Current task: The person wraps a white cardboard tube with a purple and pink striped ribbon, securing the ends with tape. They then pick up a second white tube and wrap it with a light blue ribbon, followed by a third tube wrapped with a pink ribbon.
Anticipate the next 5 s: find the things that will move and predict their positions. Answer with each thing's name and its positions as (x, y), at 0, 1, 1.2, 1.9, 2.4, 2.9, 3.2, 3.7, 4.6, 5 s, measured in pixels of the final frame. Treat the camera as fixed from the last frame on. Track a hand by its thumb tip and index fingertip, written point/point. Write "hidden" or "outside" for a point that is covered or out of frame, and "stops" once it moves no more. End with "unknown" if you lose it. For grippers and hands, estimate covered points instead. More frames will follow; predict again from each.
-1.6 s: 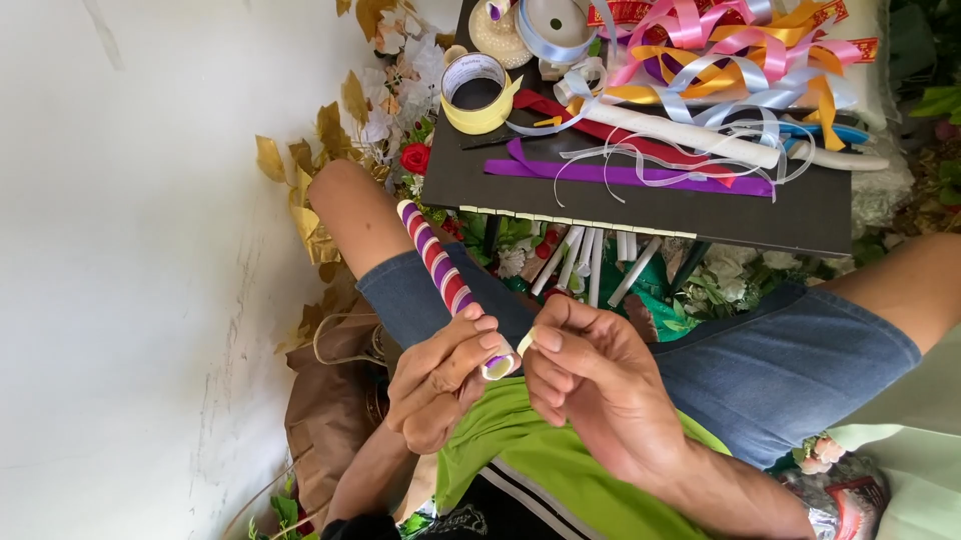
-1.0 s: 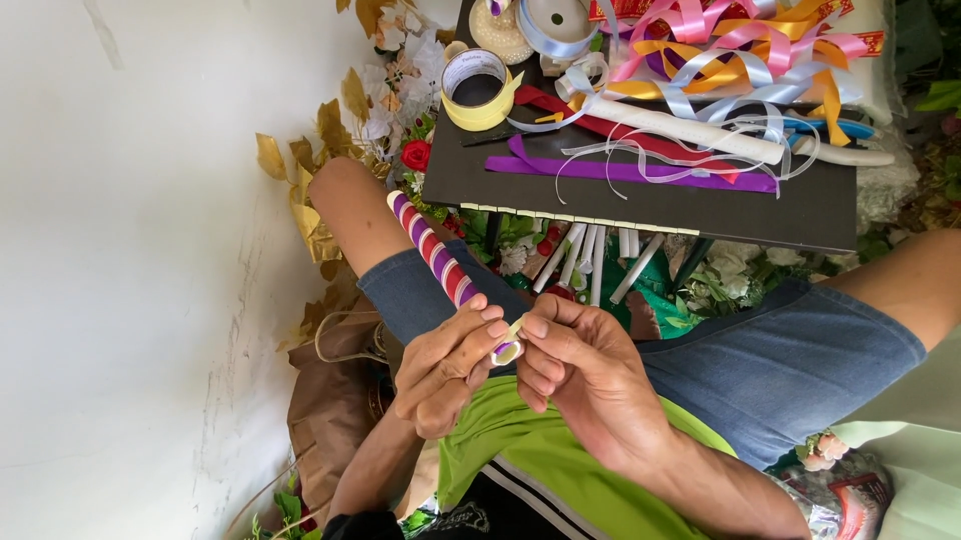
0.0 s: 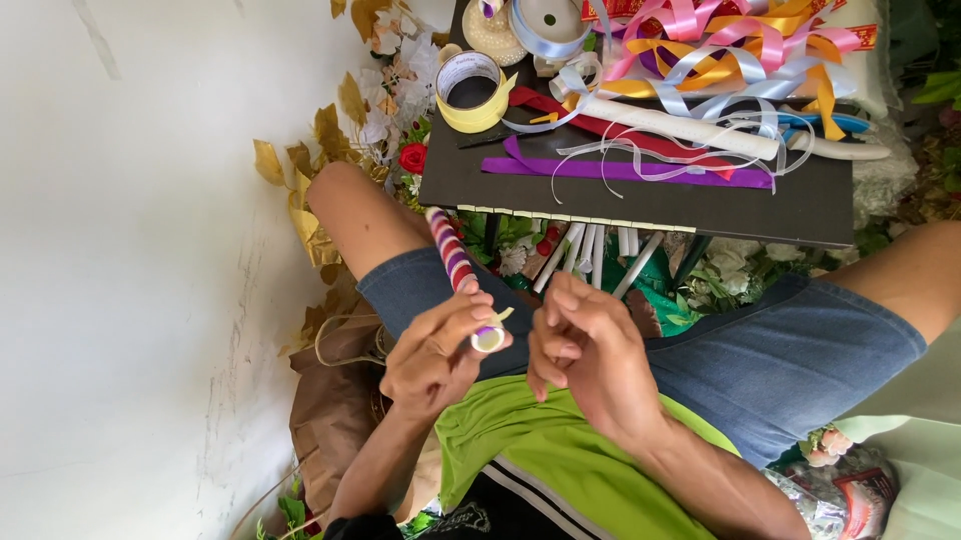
purple and red striped tube: (461, 274) (528, 325) (524, 320) (524, 323) (513, 298) (517, 290) (511, 311) (495, 301) (451, 337) (450, 337)
small strip of yellowish tape: (502, 316) (507, 288) (506, 286) (516, 298) (506, 286) (510, 275) (453, 247) (394, 342) hidden hidden
left hand: (497, 345)/(449, 375) (504, 293)/(456, 298) (501, 290)/(456, 295) (516, 303)/(469, 303) (509, 288)/(457, 286) (510, 278)/(471, 285) (449, 247)/(421, 245) (308, 331)/(355, 287) (458, 264)/(486, 269) (463, 265)/(489, 272)
right hand: (555, 303)/(560, 330) (519, 295)/(517, 281) (518, 291)/(518, 279) (522, 303)/(524, 302) (528, 329)/(513, 323) (524, 295)/(517, 259) (546, 283)/(522, 284) (605, 241)/(580, 253) (594, 58)/(588, 40) (583, 50)/(575, 35)

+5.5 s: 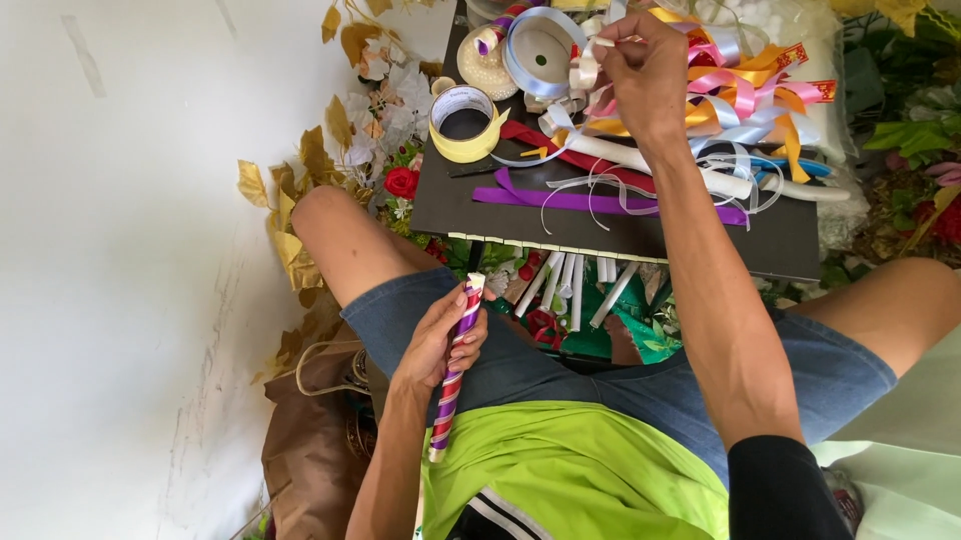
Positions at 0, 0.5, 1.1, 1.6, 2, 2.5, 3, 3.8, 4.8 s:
purple and red striped tube: (455, 368) (458, 365) (459, 365) (476, 353) (523, 305) (522, 297) (522, 301) (507, 282) (508, 284)
small curled cream ribbon: (586, 67) (574, 82) (513, 139) (537, 132) (582, 231) (553, 217) (553, 226) (532, 232) (534, 237)
left hand: (471, 295)/(496, 301) (473, 293)/(497, 299) (475, 293)/(500, 298) (500, 278)/(521, 286) (551, 243)/(558, 231) (550, 240)/(555, 231) (553, 247)/(557, 244) (539, 245)/(545, 250) (538, 248)/(541, 260)
right hand: (598, 45)/(601, 41) (589, 63)/(574, 60) (553, 112)/(544, 96) (544, 123)/(550, 121) (595, 210)/(587, 220) (581, 228)/(577, 213) (571, 229)/(559, 228) (562, 235)/(554, 242) (568, 242)/(559, 244)

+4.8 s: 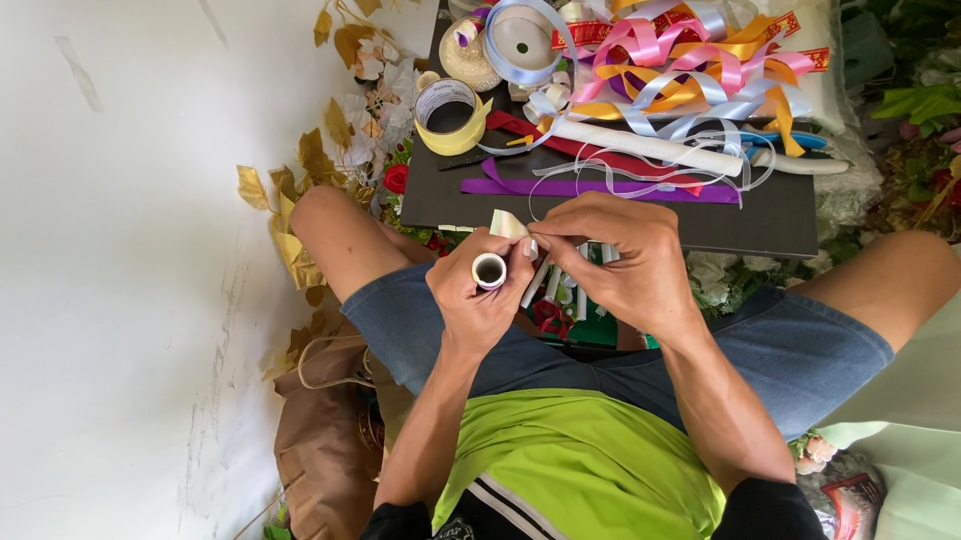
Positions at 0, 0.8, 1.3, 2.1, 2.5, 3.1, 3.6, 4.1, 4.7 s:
small curled cream ribbon: (510, 226) (508, 226) (508, 225) (518, 235) (527, 229) (525, 231) (529, 234) (522, 227) (507, 204)
left hand: (518, 237)/(522, 249) (523, 240)/(517, 246) (528, 241)/(521, 249) (491, 218)/(522, 237) (517, 231)/(530, 231) (515, 229)/(527, 222) (521, 230)/(532, 230) (510, 227)/(519, 220) (504, 217)/(509, 213)

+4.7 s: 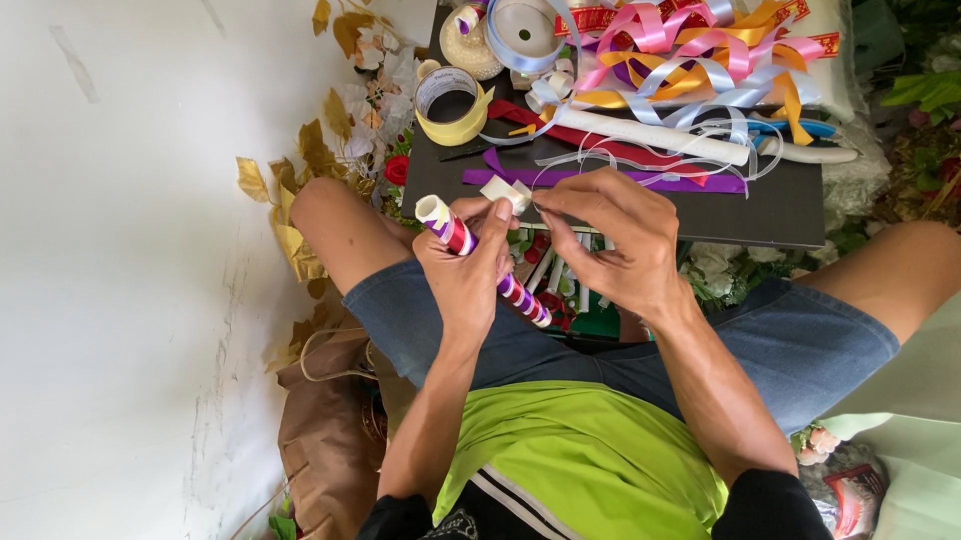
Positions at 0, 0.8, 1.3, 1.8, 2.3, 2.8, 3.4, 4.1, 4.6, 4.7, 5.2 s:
purple and red striped tube: (486, 266) (487, 268) (489, 265) (495, 271) (485, 268) (484, 266) (460, 264) (482, 270) (507, 297) stops
small curled cream ribbon: (506, 193) (500, 196) (497, 199) (504, 207) (495, 207) (501, 205) (479, 203) (505, 204) (550, 251) (551, 252) (544, 239)
left hand: (503, 207)/(509, 203) (515, 211)/(514, 219) (513, 208)/(513, 221) (511, 215)/(508, 231) (507, 213)/(509, 233) (513, 216)/(513, 236) (481, 208)/(483, 231) (501, 209)/(505, 227) (541, 243)/(535, 247) (545, 246)/(539, 254) (541, 243)/(542, 242)
right hand: (547, 206)/(537, 204) (536, 214)/(522, 213) (523, 221)/(521, 223) (532, 217)/(524, 220) (528, 213)/(515, 207) (520, 222)/(517, 219) (570, 201)/(563, 197) (568, 249)/(563, 257) (558, 236)/(534, 234) (556, 237)/(544, 238) (558, 222)/(542, 228)

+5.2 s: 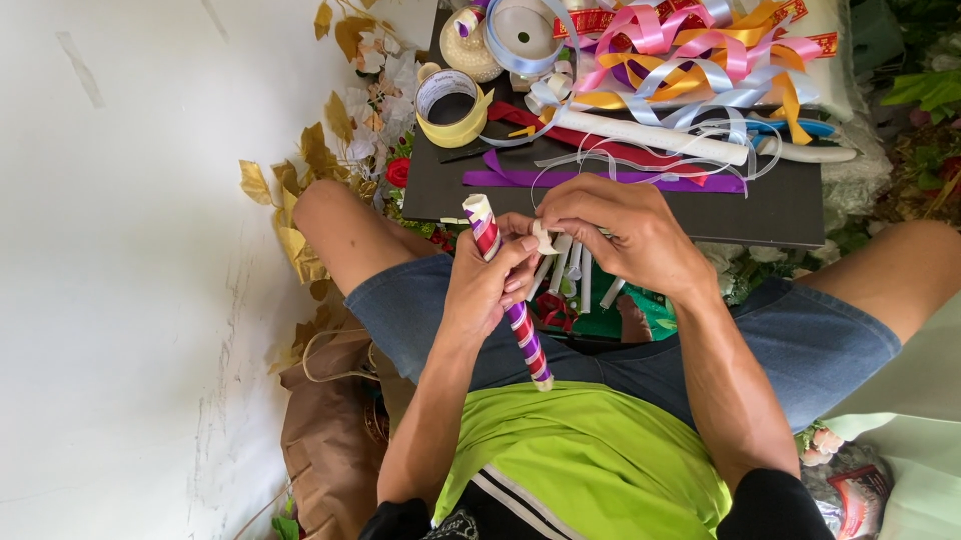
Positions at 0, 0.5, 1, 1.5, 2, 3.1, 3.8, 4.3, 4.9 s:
small curled cream ribbon: (542, 237) (541, 239) (558, 226) (566, 235) (560, 241) (544, 246) stops
left hand: (540, 241)/(541, 240) (539, 237)/(539, 245) (538, 231)/(552, 229) (513, 238)/(568, 263) (531, 238)/(550, 225) (527, 243)/(550, 239) (516, 238)/(554, 240) (527, 243)/(555, 247) (523, 239)/(547, 244)
right hand: (556, 219)/(540, 226) (558, 214)/(544, 222) (572, 205)/(559, 209) (562, 216)/(543, 223) (567, 225)/(546, 224) (553, 237)/(549, 233) (556, 239)/(554, 233) (552, 248)/(552, 242) (545, 246)/(547, 249)

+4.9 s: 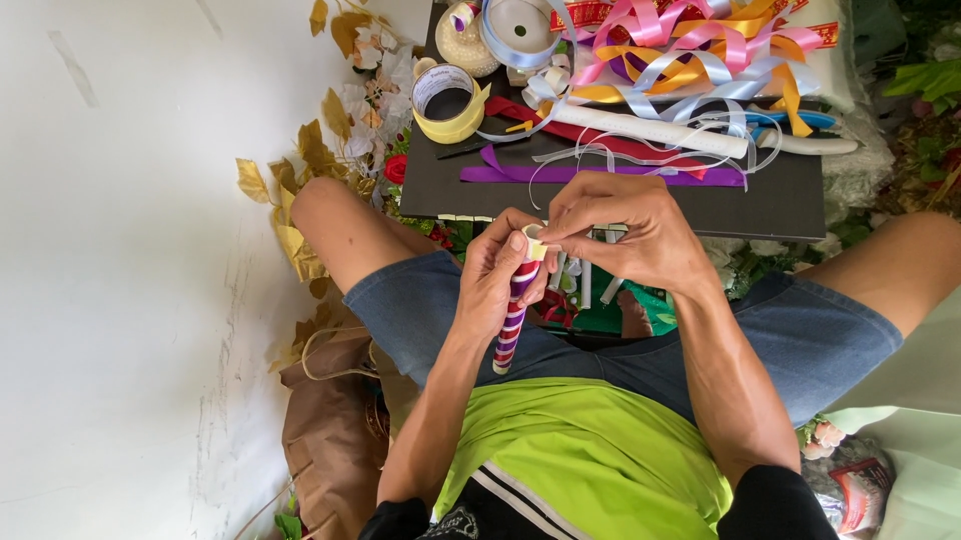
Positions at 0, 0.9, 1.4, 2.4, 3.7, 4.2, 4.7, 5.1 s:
purple and red striped tube: (517, 301) (515, 302) (515, 304) (520, 307) (501, 311) (508, 323) (507, 335) (508, 334)
small curled cream ribbon: (538, 246) (536, 252) (535, 253) (538, 255) (480, 250) (493, 265) (499, 294) (499, 295)
small strip of yellowish tape: hidden hidden hidden hidden (678, 224) (604, 263) (507, 296) (506, 296)
left hand: (523, 235)/(547, 239) (527, 241)/(553, 238) (529, 244)/(556, 248) (526, 245)/(557, 248) (473, 244)/(498, 247) (484, 262)/(512, 264) (489, 290)/(513, 289) (491, 291)/(514, 288)
right hand: (545, 241)/(546, 244) (542, 243)/(546, 246) (540, 243)/(537, 238) (542, 266)/(536, 264) (678, 223)/(679, 233) (616, 261)/(620, 264) (513, 297)/(519, 297) (510, 297)/(523, 296)

